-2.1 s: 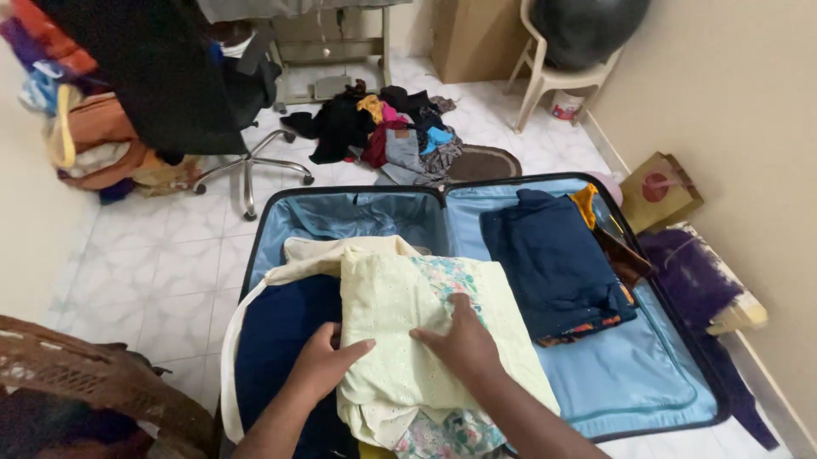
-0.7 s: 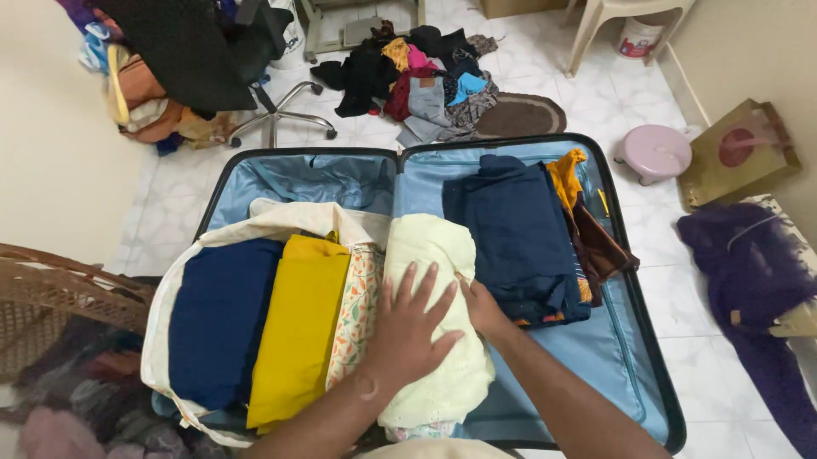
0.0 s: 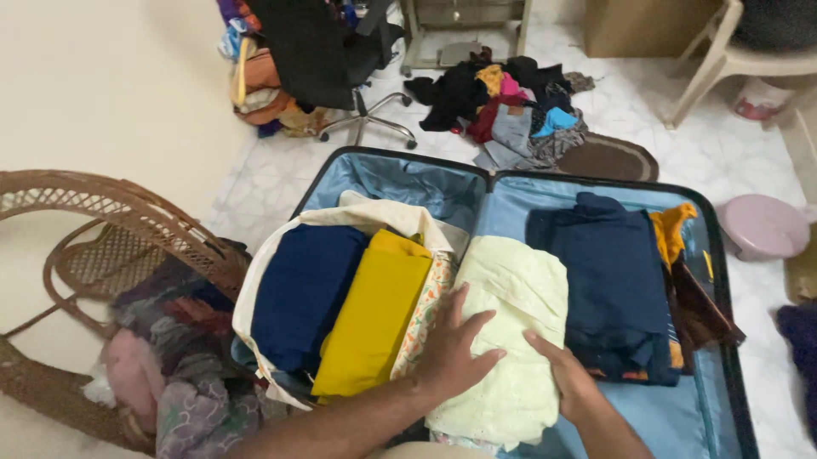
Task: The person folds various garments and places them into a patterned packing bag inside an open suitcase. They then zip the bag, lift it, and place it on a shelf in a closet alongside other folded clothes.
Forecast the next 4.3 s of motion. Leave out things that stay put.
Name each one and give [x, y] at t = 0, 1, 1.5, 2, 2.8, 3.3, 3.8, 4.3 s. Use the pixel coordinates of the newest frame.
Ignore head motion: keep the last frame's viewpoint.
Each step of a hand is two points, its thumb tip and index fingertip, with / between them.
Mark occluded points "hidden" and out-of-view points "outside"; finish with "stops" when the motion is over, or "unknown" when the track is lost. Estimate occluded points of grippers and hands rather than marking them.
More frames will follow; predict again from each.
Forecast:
pale green folded garment: [504, 338] [302, 297] [295, 310] [297, 300] [299, 305] [296, 315] [306, 289] [306, 289]
cream patterned packing bag: [347, 303] [347, 303] [347, 303] [347, 303] [387, 319] [324, 306] [364, 311] [347, 308]
left hand: [504, 356]/[497, 313] [279, 282]/[239, 245] [285, 280]/[270, 255] [289, 281]/[277, 246] [323, 234]/[321, 236] [266, 228]/[267, 228] [248, 351]/[244, 354] [247, 354]/[231, 371]
right hand: [529, 337]/[515, 334] [337, 288]/[349, 285] [291, 272]/[305, 247] [298, 274]/[312, 243] [275, 255]/[318, 220] [269, 284]/[286, 247] [269, 303]/[297, 255] [247, 331]/[271, 275]

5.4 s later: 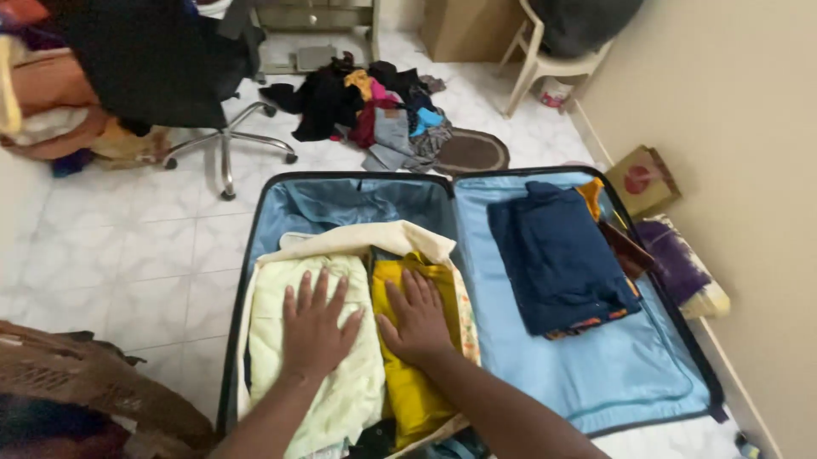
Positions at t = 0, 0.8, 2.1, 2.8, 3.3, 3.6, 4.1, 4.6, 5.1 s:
plain navy garment: [559, 258] [559, 258] [553, 255] [528, 257] [568, 277] [576, 312] [587, 326] [579, 340] [577, 351]
left hand: [358, 313]/[343, 278] [351, 315]/[346, 283] [555, 385]/[544, 352] [540, 383]/[524, 358] [555, 298]/[538, 279] [611, 304]/[568, 275] [598, 337]/[561, 276] [556, 329]/[542, 303] [643, 358]/[616, 325]
right hand: [380, 322]/[390, 285] [577, 279]/[609, 263] [563, 251]/[587, 245] [541, 255]/[557, 250] [621, 279]/[594, 247] [576, 352]/[583, 305] [603, 332]/[588, 298] [632, 313]/[612, 303] [626, 340]/[592, 330]

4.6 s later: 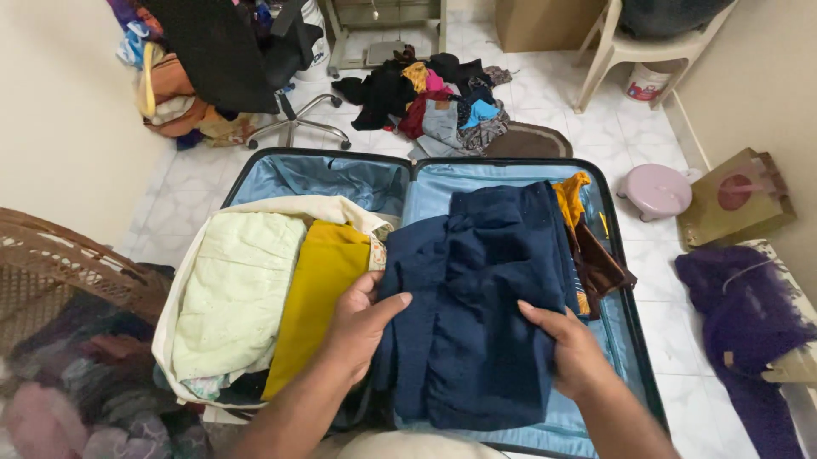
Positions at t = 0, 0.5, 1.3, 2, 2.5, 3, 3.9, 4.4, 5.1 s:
plain navy garment: [470, 325] [444, 332] [211, 341] [200, 393] [253, 387] [253, 392] [187, 390] [226, 375] [226, 375]
cream patterned packing bag: [271, 303] [271, 303] [278, 289] [260, 300] [254, 309] [254, 313] [276, 300] stops
left hand: [408, 299]/[410, 274] [460, 336]/[457, 302] [189, 428]/[200, 405] [144, 417]/[150, 421] [149, 423]/[148, 423] [142, 420]/[144, 417] [221, 345]/[235, 309] [272, 261]/[265, 227] [286, 258]/[275, 228]
right hand: [526, 305]/[519, 294] [492, 326]/[463, 311] [252, 364]/[230, 335] [198, 420]/[192, 380] [223, 395]/[229, 373] [207, 395]/[221, 382] [207, 422]/[209, 391] [267, 269]/[274, 243] [502, 289]/[541, 266]

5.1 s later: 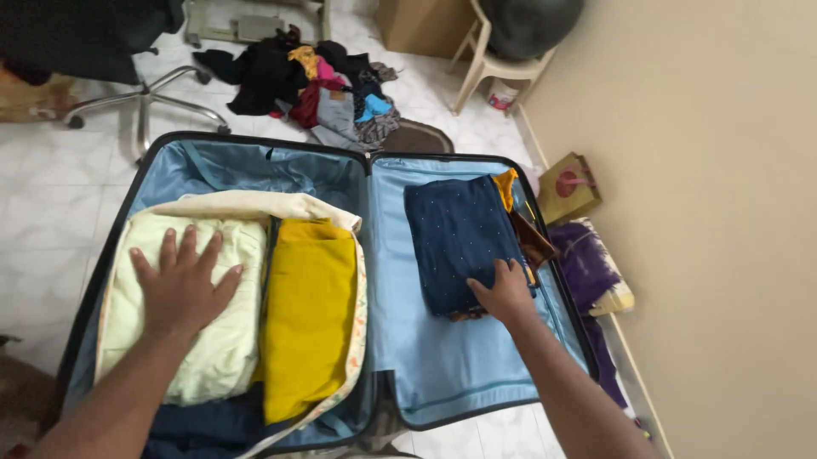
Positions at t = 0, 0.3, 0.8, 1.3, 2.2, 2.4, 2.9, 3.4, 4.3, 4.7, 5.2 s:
navy floral garment with orange border: [462, 242] [462, 242] [519, 213] [525, 230] [456, 244] [449, 240] [426, 255] [264, 326] [198, 317] [194, 328] [190, 328]
left hand: [237, 271]/[215, 237] [236, 274]/[216, 235] [381, 299]/[368, 262] [443, 350]/[436, 308] [279, 389]/[283, 337] [264, 394]/[271, 348] [255, 390]/[263, 342] [197, 325]/[257, 318] [124, 317]/[116, 296] [127, 348]/[101, 296] [123, 401]/[99, 337]
right hand: [470, 283]/[499, 259] [439, 313]/[446, 265] [554, 237]/[540, 234] [530, 264]/[528, 235] [473, 253]/[481, 250] [460, 252]/[468, 236] [434, 260]/[432, 255] [207, 413]/[216, 370] [250, 313]/[248, 290] [248, 337]/[246, 303] [110, 310]/[101, 253]

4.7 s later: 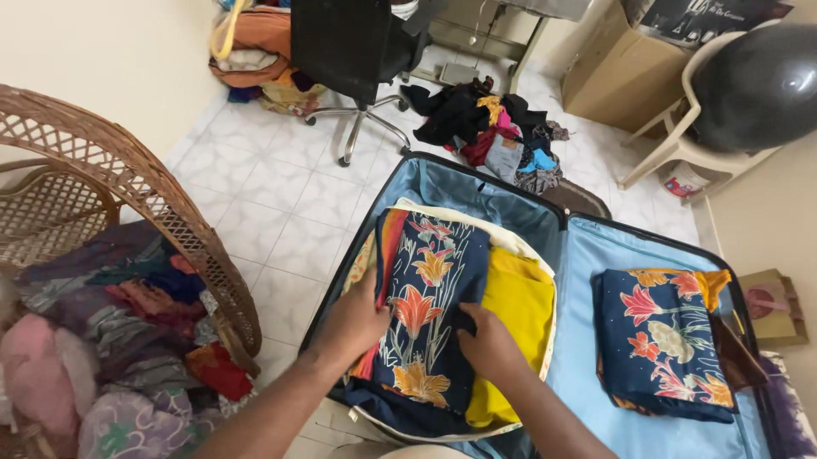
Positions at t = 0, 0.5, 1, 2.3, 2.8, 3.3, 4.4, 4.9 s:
navy floral garment with orange border: [419, 309] [427, 305] [417, 314] [413, 286] stops
navy garment with pink flowers: [664, 342] [664, 342] [664, 342] [653, 334] [675, 329] [624, 366] [671, 383] [663, 333]
cream patterned packing bag: [444, 321] [451, 317] [449, 308] [484, 316] stops
left hand: [385, 306]/[375, 259] [382, 346]/[368, 290] [315, 354]/[337, 335] [381, 315]/[396, 307] [641, 417]/[631, 360] [597, 352]/[596, 346] [667, 363]/[668, 355] [560, 336]/[550, 300]
right hand: [460, 333]/[464, 303] [383, 273]/[391, 229] [378, 259]/[397, 230] [693, 363]/[723, 359] [694, 359]/[710, 354] [701, 425]/[688, 399] [694, 373]/[672, 345] [809, 377]/[782, 357]

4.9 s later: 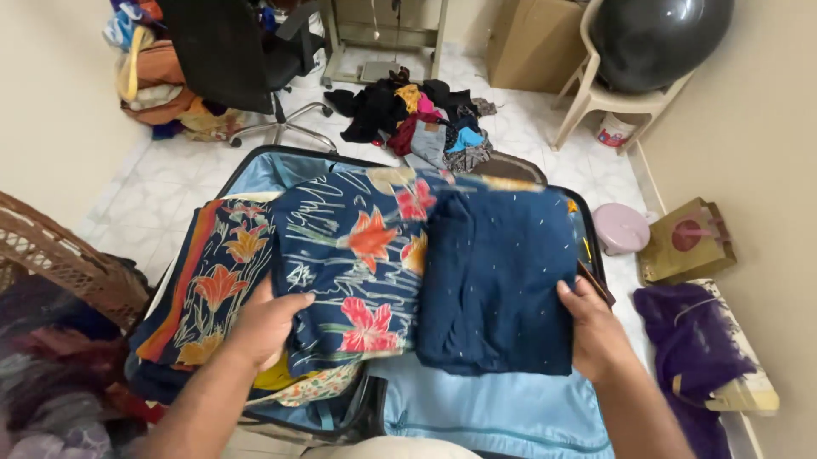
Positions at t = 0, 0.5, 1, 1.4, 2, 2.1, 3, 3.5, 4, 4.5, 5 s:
navy garment with pink flowers: [421, 274] [434, 323] [273, 272] [299, 296] [304, 288] [304, 293] [316, 290] stops
cream patterned packing bag: [249, 312] [249, 312] [249, 312] [249, 312] [251, 294] [258, 290] [272, 299] [282, 280] stops
left hand: [309, 298]/[311, 265] [352, 280]/[377, 301] [369, 363]/[334, 262] [292, 333]/[301, 292] [327, 308]/[334, 259] [329, 305]/[337, 260] [343, 314]/[352, 254] [336, 323]/[340, 281] [331, 306]/[325, 261] [346, 294]/[338, 246] [345, 294]/[336, 248]
right hand: [557, 287]/[546, 274] [485, 303]/[476, 275] [357, 319]/[364, 265] [380, 278]/[364, 295] [306, 345]/[360, 336] [332, 320]/[368, 328] [364, 406]/[369, 414] [398, 353]/[396, 352] [531, 264]/[558, 255] [549, 276]/[549, 257] [533, 251]/[541, 243]

